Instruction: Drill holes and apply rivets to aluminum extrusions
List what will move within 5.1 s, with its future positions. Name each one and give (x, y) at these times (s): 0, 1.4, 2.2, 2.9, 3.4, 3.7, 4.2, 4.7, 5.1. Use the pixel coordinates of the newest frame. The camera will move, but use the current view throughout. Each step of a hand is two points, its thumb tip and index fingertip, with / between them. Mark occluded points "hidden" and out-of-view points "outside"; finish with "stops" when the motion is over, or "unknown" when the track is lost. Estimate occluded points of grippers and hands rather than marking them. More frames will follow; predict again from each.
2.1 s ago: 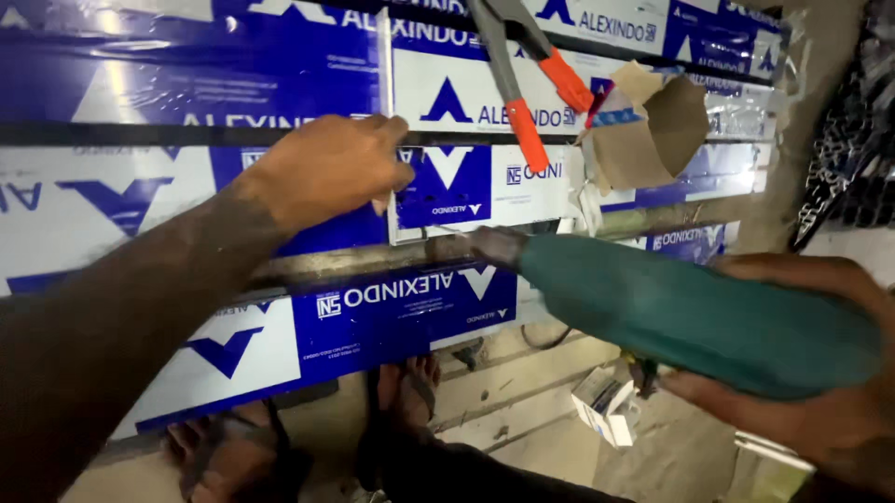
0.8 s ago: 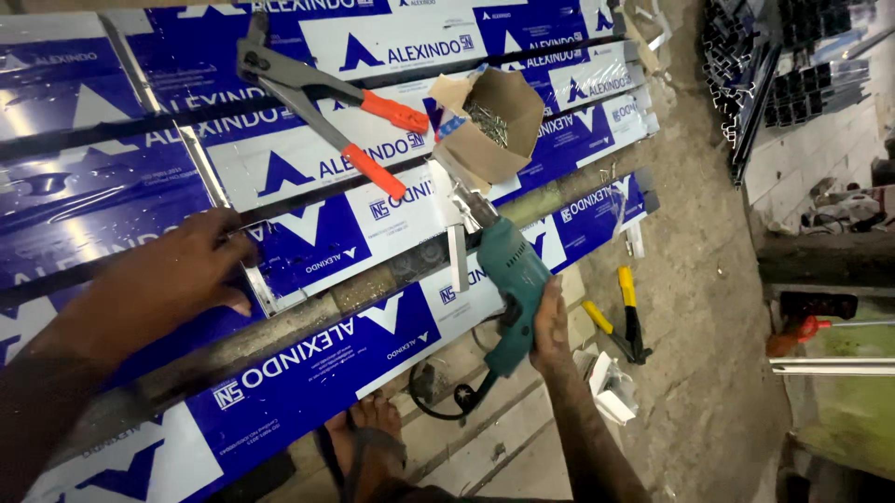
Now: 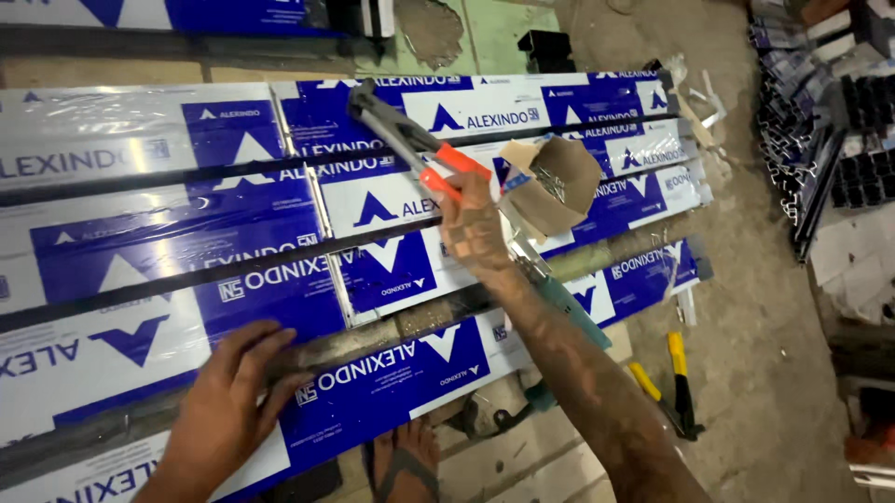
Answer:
hand riveter with orange handles: (414, 142) (383, 375) (406, 377) (407, 365) (383, 361) (389, 348) (379, 345) (390, 345) (391, 348)
left hand: (300, 384)/(285, 325) (398, 434)/(364, 359) (348, 346)/(323, 280) (351, 334)/(324, 263) (353, 340)/(333, 258) (350, 342)/(335, 269) (347, 336)/(328, 277) stops
right hand: (449, 232)/(453, 197) (399, 474)/(378, 430) (428, 416)/(401, 377) (439, 392)/(426, 387) (407, 397)/(401, 382) (417, 347)/(380, 380) (432, 357)/(415, 313) (394, 391)/(410, 384) (423, 373)/(413, 317)

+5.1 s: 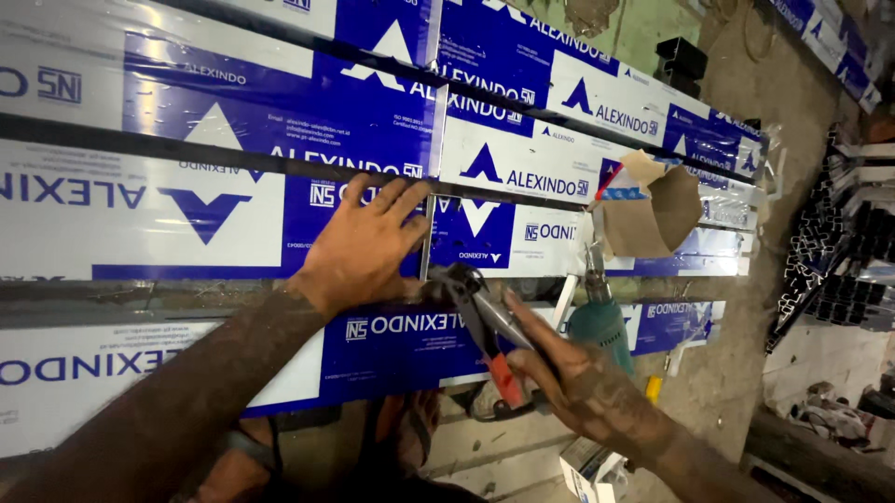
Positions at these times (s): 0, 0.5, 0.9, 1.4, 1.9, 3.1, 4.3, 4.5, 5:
hand riveter with orange handles: (489, 324) (487, 332) (482, 325) (500, 323) (577, 386) (576, 334) (534, 292) stops
small aluminum bracket: (428, 238) (425, 244) (424, 235) (424, 238) (430, 241) (436, 242) (430, 228) (429, 221) (440, 220)
left hand: (427, 289)/(427, 214) (421, 292)/(425, 218) (421, 288)/(426, 215) (431, 288)/(427, 211) (430, 290)/(419, 213) (426, 300)/(417, 222) (403, 284)/(412, 233) (405, 269)/(417, 216) (433, 284)/(434, 197)
right hand: (508, 359)/(507, 296) (480, 374)/(490, 367) (466, 370)/(473, 362) (479, 360)/(489, 370) (613, 448)/(583, 437) (578, 403)/(559, 403) (414, 267)/(428, 241) (416, 266)/(430, 243) (459, 280)/(447, 232)

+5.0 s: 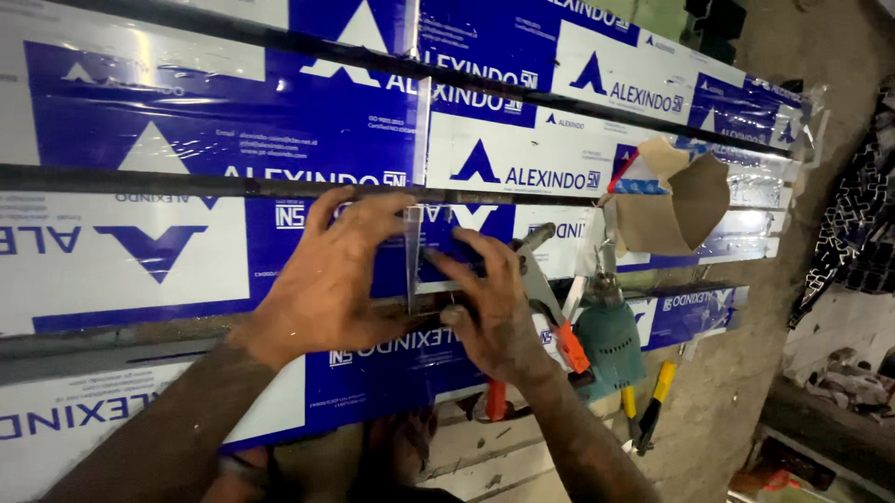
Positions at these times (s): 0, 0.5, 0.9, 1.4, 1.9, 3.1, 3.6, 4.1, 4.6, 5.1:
teal electric drill: (610, 344) (610, 344) (610, 344) (610, 344) (610, 344) (610, 344) (610, 344) (610, 344) (606, 341) (632, 359)
small aluminum bracket: (413, 258) (355, 244) (401, 262) (416, 251) (414, 246) (416, 242) (416, 242) (412, 241) (411, 250) (411, 250)
left hand: (415, 315)/(410, 222) (387, 319)/(329, 204) (422, 329)/(389, 242) (413, 308)/(413, 225) (406, 304)/(409, 225) (392, 267)/(403, 229) (402, 276)/(403, 230) (411, 298)/(404, 206) (417, 312)/(411, 196) (416, 307)/(407, 205)
right hand: (442, 315)/(430, 253) (432, 359)/(434, 311) (449, 332)/(459, 321) (411, 302)/(430, 252) (405, 282)/(419, 261) (404, 282)/(420, 260) (407, 279)/(419, 264) (421, 287)/(446, 247) (624, 363)/(613, 361) (662, 378)/(630, 373)

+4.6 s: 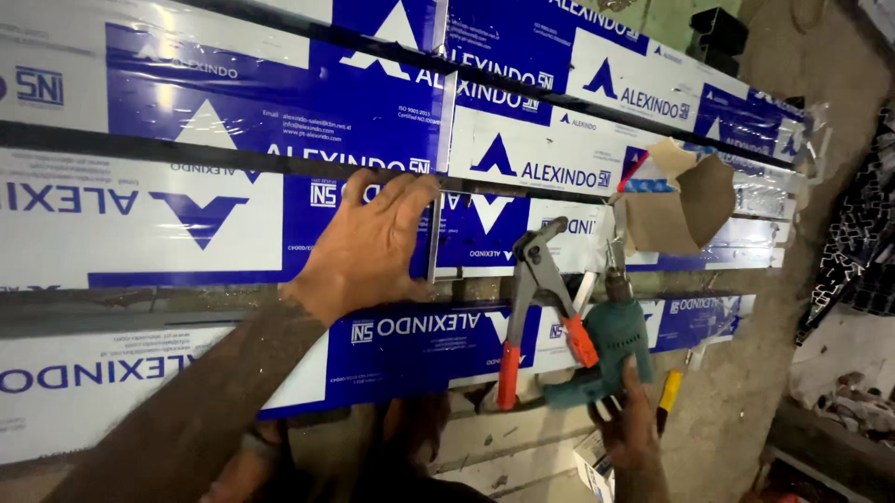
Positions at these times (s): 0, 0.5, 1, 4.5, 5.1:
teal electric drill: (617, 340) (642, 361) (700, 348) hidden (562, 266)
left hand: (437, 298)/(437, 186) (436, 293)/(433, 193) (432, 296)/(429, 186) (440, 305)/(418, 195) (437, 307)/(417, 205)
right hand: (635, 361)/(623, 361) (672, 379)/(639, 375) (690, 409)/(783, 318) unknown

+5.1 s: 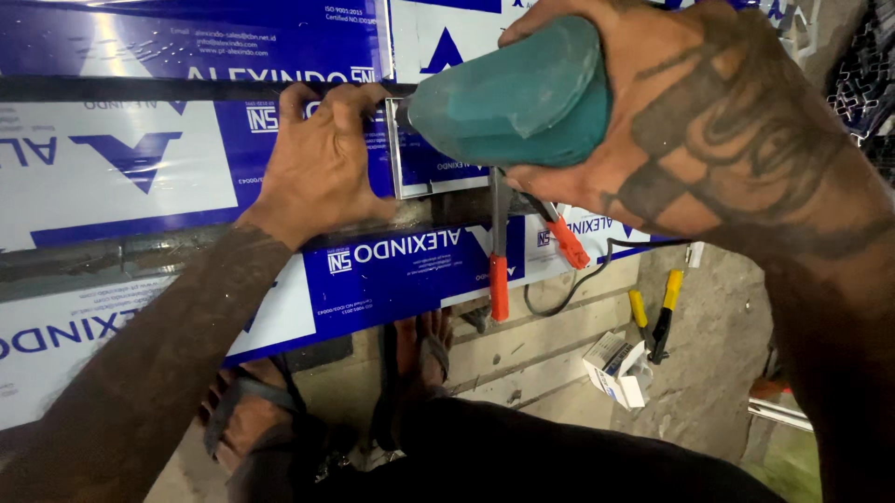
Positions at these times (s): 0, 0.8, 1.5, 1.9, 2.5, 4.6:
teal electric drill: (509, 101) (515, 103) (523, 111) (519, 114) (523, 118) (639, 233)
small aluminum bracket: (394, 148) (394, 149) (393, 148) (391, 148) (394, 146) (413, 146)
left hand: (410, 216)/(363, 102) (407, 213)/(360, 94) (412, 215)/(358, 95) (410, 209)/(362, 89) (415, 208)/(365, 97) (434, 220)/(391, 91)
right hand: (510, 181)/(524, 44) (524, 183)/(548, 46) (527, 189)/(545, 45) (518, 198)/(535, 53) (524, 197)/(536, 51) (675, 237)/(700, 249)

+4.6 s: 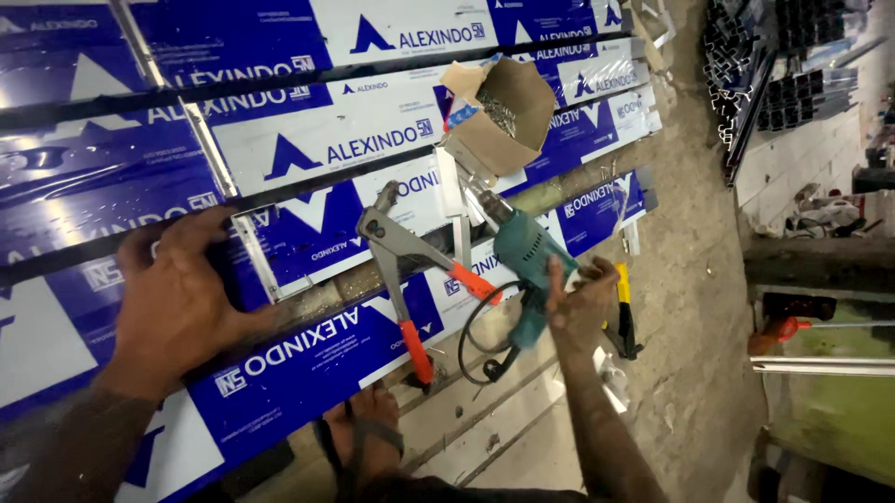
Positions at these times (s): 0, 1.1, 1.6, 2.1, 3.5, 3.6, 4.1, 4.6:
hand riveter with orange handles: (413, 272) hidden hidden (335, 426) (374, 413) (367, 410) (339, 399) (388, 366)
blind rivet: hidden hidden hidden hidden (210, 462) (223, 454) (227, 412) (360, 357)
right hand: (555, 256)/(585, 259) (570, 196)/(498, 196) (466, 101)/(478, 93) (484, 115)/(473, 100) (236, 481)/(172, 463) (259, 490)/(177, 450) (331, 497)/(252, 378) (382, 408)/(358, 420)

